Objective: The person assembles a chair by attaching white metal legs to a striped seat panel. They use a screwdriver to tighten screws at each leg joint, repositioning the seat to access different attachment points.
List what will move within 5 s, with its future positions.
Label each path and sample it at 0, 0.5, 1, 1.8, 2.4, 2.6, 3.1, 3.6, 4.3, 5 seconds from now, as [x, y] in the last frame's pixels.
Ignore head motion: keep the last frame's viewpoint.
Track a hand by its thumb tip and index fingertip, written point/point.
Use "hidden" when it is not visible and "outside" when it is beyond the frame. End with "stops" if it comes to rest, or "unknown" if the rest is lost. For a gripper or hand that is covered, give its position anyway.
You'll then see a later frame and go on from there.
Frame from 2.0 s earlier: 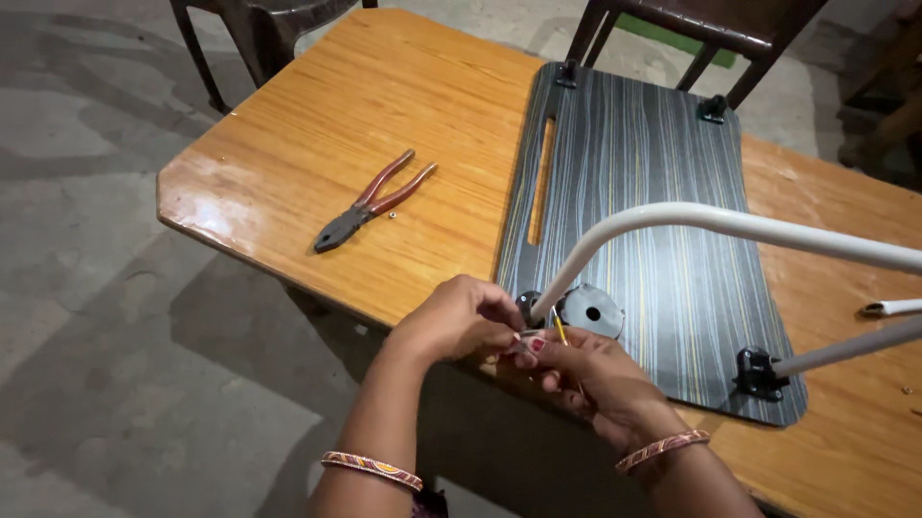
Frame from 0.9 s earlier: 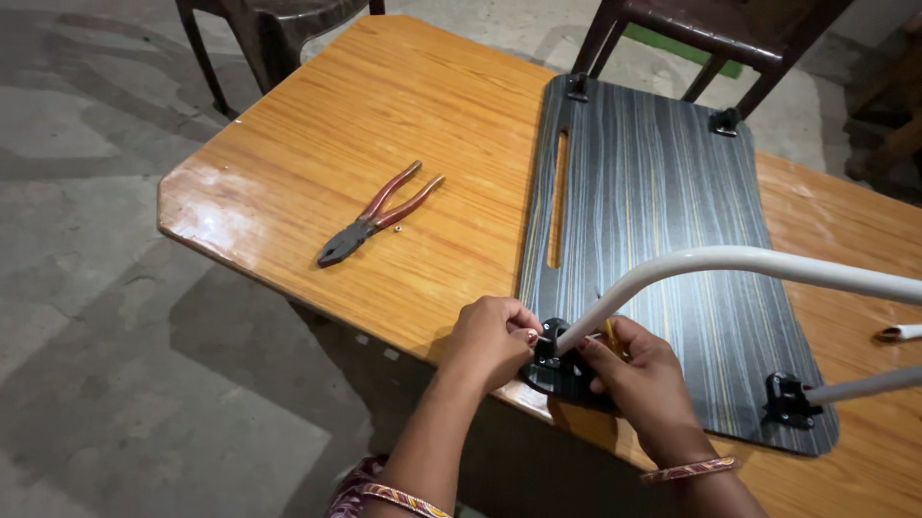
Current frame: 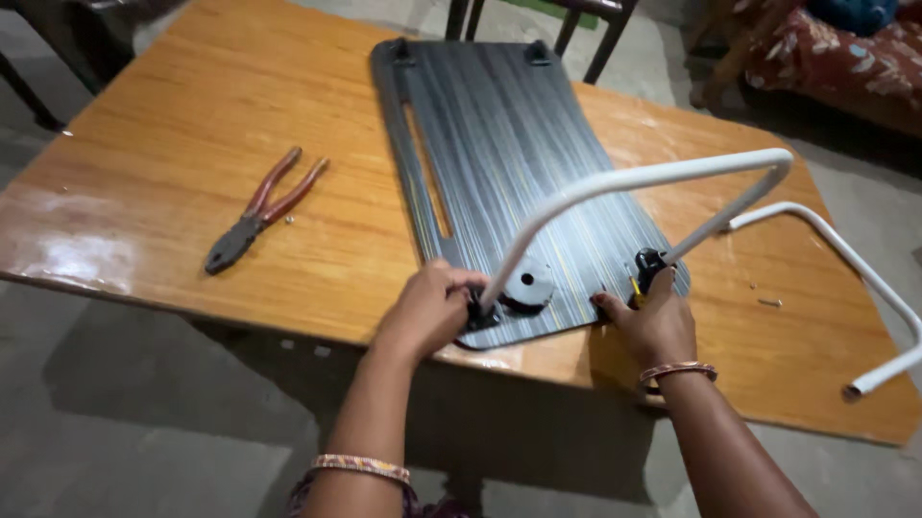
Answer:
dark striped panel: [519, 187] [450, 155] [466, 155] [483, 164] stops
white U-shaped metal leg: [677, 171] [683, 99] [712, 111] [729, 102] [736, 106] [742, 103] [775, 112] [778, 106] [759, 103] [668, 86]
yellow screwdriver: [637, 288] [635, 213] [631, 231] [623, 264] [623, 271] hidden hidden hidden hidden hidden
small metal bolt: hidden hidden hidden [570, 285] hidden hidden hidden hidden hidden [593, 298]
left hand: [466, 290]/[492, 282] [522, 280]/[531, 269] [548, 283]/[550, 280] [566, 291]/[561, 288] [579, 297]/[580, 291] [584, 301]/[586, 294] [596, 306]/[593, 298] [604, 309]/[594, 305] [593, 319]/[583, 270] [598, 305]/[595, 281]
right hand: [596, 297]/[660, 276] [608, 219]/[620, 208] [578, 276]/[574, 268] [596, 278]/[586, 270] [597, 283]/[590, 263] [601, 284]/[592, 270] [613, 296]/[601, 281] [612, 287]/[604, 268] stops

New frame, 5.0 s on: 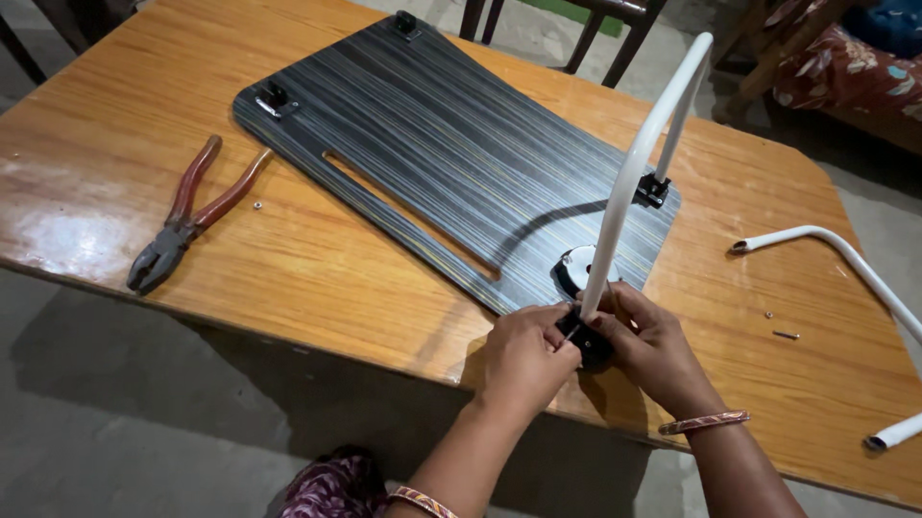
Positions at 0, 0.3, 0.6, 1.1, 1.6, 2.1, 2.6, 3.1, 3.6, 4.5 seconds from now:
dark striped panel: [464, 176] [464, 176] [464, 176] [464, 176] [464, 176] [464, 176] [486, 184] [492, 176] [481, 165] [489, 172]
white U-shaped metal leg: [666, 104] [668, 104] [659, 107] [647, 108] [659, 98] [658, 95] [658, 92] [683, 97] [706, 102] [708, 93]
yellow screwdriver: hidden hidden hidden hidden [615, 311] [648, 323] [643, 314] [670, 329] [665, 336] [654, 351]
left hand: [575, 341]/[576, 313] [573, 346]/[578, 318] [568, 347]/[572, 337] [574, 338]/[575, 318] [568, 338]/[595, 279] [587, 337]/[592, 293] [600, 345]/[609, 298] [629, 346]/[646, 298] [610, 327]/[659, 289] [635, 327]/[648, 317]
right hand: [595, 319]/[586, 301] [595, 320]/[585, 301] [594, 319]/[582, 303] [582, 322]/[571, 313] [592, 319]/[577, 301] [619, 331]/[608, 321] [621, 333]/[612, 320] [639, 338]/[629, 320] [621, 347]/[649, 309] [625, 341]/[633, 347]

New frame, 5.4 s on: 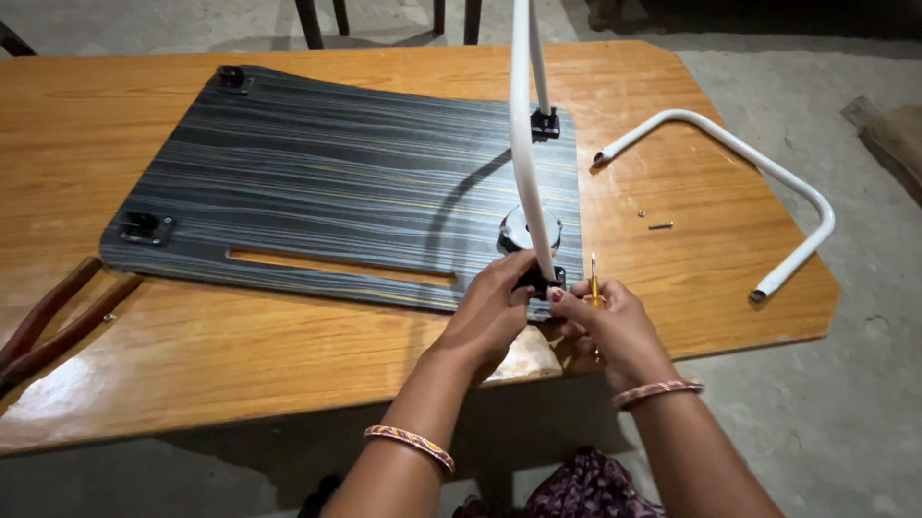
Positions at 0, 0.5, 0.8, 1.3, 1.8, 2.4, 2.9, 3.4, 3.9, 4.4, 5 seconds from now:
white U-shaped metal leg: [520, 43] [521, 45] [518, 39] [523, 43] [524, 79] [527, 47] [523, 31] [525, 29] [520, 36] [523, 39] [521, 45]
yellow screwdriver: [595, 298] [569, 332] [562, 329] [567, 335] [569, 334] [559, 327] [564, 339] [563, 314] [574, 340] [562, 307] [561, 311]
right hand: [558, 293]/[576, 291] [564, 360]/[565, 318] [558, 362]/[569, 318] [559, 360]/[569, 330] [565, 347]/[573, 337] [555, 333]/[556, 329] [563, 324]/[553, 327] [558, 320]/[562, 325] [570, 314]/[559, 323] [559, 314]/[563, 322] [558, 316]/[568, 323]

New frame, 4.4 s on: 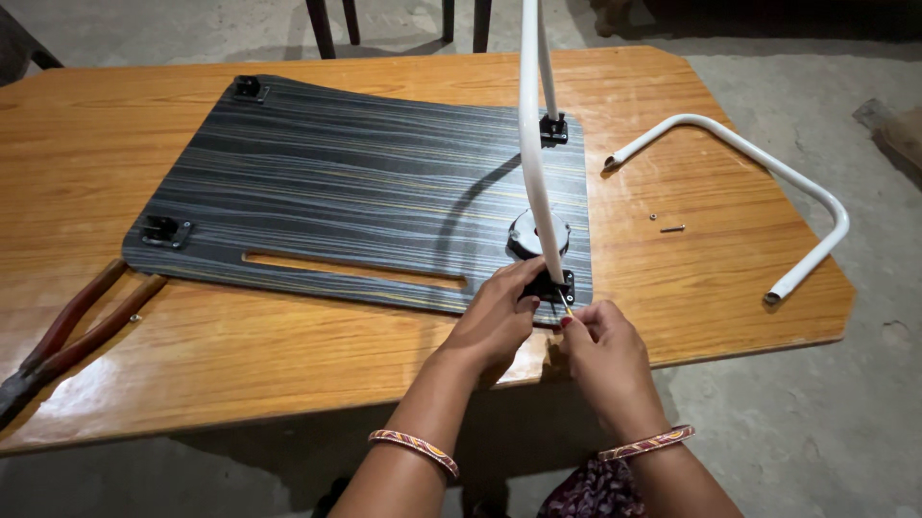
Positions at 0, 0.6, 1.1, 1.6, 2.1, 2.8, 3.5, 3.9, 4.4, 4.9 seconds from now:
yellow screwdriver: [569, 311] [568, 315] [566, 313] [572, 346] [493, 332] [429, 306] [430, 302] [429, 305] [428, 300] [477, 289]
left hand: [536, 300]/[558, 262] [534, 297]/[557, 259] [531, 302]/[557, 265] [531, 308]/[557, 265] [446, 284]/[458, 254] [180, 338]/[152, 301] [174, 333]/[157, 306] [139, 327]/[140, 309] [138, 318]/[137, 304] [225, 315]/[232, 311]
right hand: [566, 318]/[570, 326] [566, 320]/[575, 328] [565, 319]/[571, 328] [563, 308]/[550, 309] [474, 304]/[463, 306] [419, 315]/[415, 313] [421, 315]/[415, 314] [419, 317]/[416, 317] [422, 314]/[417, 317] [452, 298]/[458, 296]

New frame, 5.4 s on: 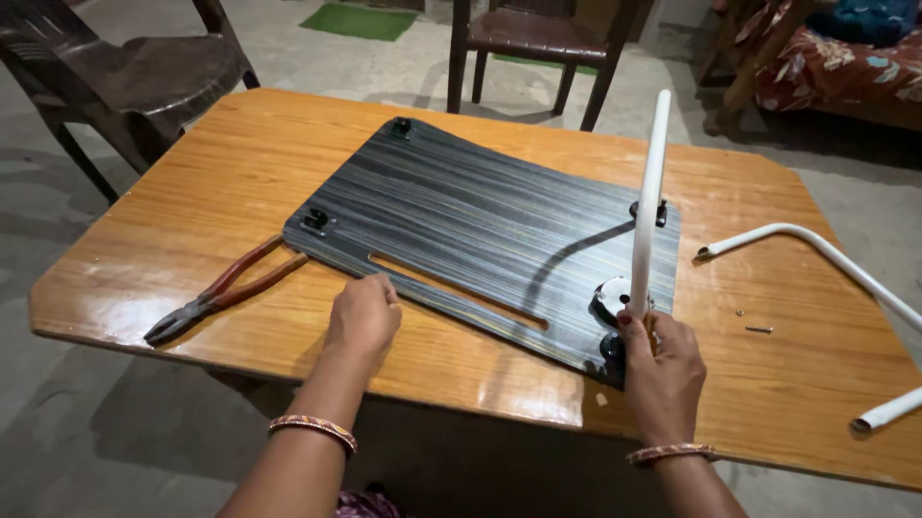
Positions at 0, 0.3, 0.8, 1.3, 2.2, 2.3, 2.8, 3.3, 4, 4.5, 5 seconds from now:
dark striped panel: [493, 242] [489, 250] [480, 261] [473, 260] [459, 255] [463, 257] [462, 258] [503, 264] [516, 255] [516, 262] [515, 275]
white U-shaped metal leg: [655, 151] [640, 162] [594, 176] [587, 171] [575, 167] [597, 176] [591, 169] [617, 181] [621, 184] [624, 192] [624, 205]
yellow screwdriver: [653, 337] [641, 334] [597, 349] [601, 346] [614, 340] [607, 348] [575, 357] [562, 364] [558, 362] [545, 374] [540, 384]
left hand: [385, 310]/[390, 309] [443, 316]/[442, 311] [523, 355]/[517, 343] [546, 349]/[529, 342] [559, 371]/[545, 357] [562, 374]/[551, 354] [532, 425]/[514, 356] [492, 428]/[502, 360] [509, 389]/[500, 351] [510, 390]/[508, 366] [512, 401]/[507, 371]
right hand: [624, 314]/[638, 320] [613, 329]/[615, 327] [561, 350]/[558, 347] [565, 359]/[557, 352] [585, 351]/[579, 343] [580, 355]/[573, 348] [550, 363]/[545, 362] [538, 373]/[533, 370] [533, 362]/[528, 352] [528, 379]/[518, 359] [526, 381]/[520, 365]

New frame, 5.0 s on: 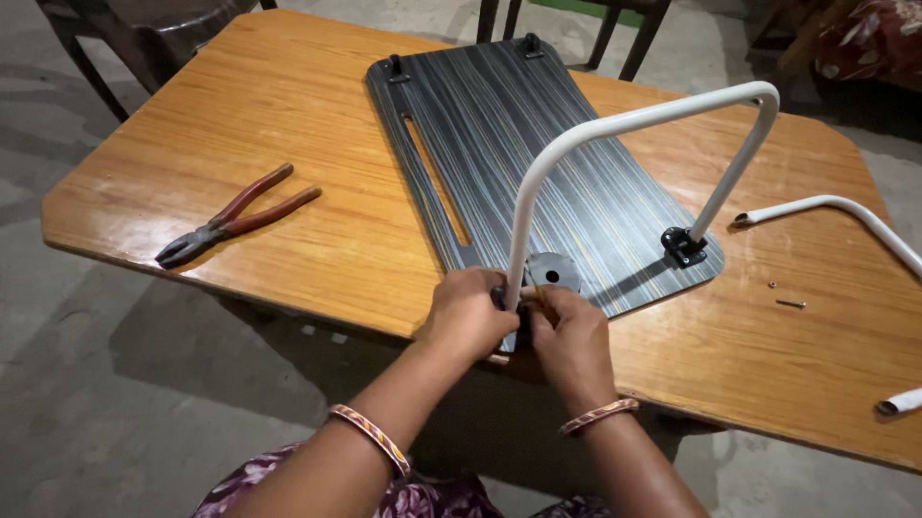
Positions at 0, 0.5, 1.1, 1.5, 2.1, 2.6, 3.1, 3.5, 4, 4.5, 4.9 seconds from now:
dark striped panel: [529, 190] [528, 180] [529, 173] [521, 182] [518, 180] [513, 181] [518, 188] [519, 183] [517, 183] [515, 187] [508, 188]
white U-shaped metal leg: [655, 114] [660, 99] [662, 102] [632, 120] [619, 118] [615, 123] [620, 123] [621, 125] [621, 121] [623, 126] [615, 129]
yellow screwdriver: [546, 307] [547, 296] [548, 284] [498, 277] [499, 283] [550, 276] [595, 270] [588, 281] [578, 296] stops
left hand: [517, 319]/[513, 292] [514, 312]/[510, 285] [515, 318]/[510, 290] [480, 316]/[478, 293] [459, 311]/[458, 285] [465, 322]/[468, 292] [462, 327]/[462, 297] [463, 325]/[465, 295] [463, 322]/[468, 296] [462, 327]/[467, 295] [463, 330]/[465, 298]
right hand: [532, 303]/[528, 287] [533, 298]/[528, 288] [528, 296]/[524, 291] [504, 294]/[489, 289] [485, 300]/[476, 291] [531, 278]/[531, 278] [580, 277]/[589, 255] [540, 270]/[533, 258] [489, 303]/[481, 291] [492, 297]/[489, 283] [494, 307]/[483, 293]

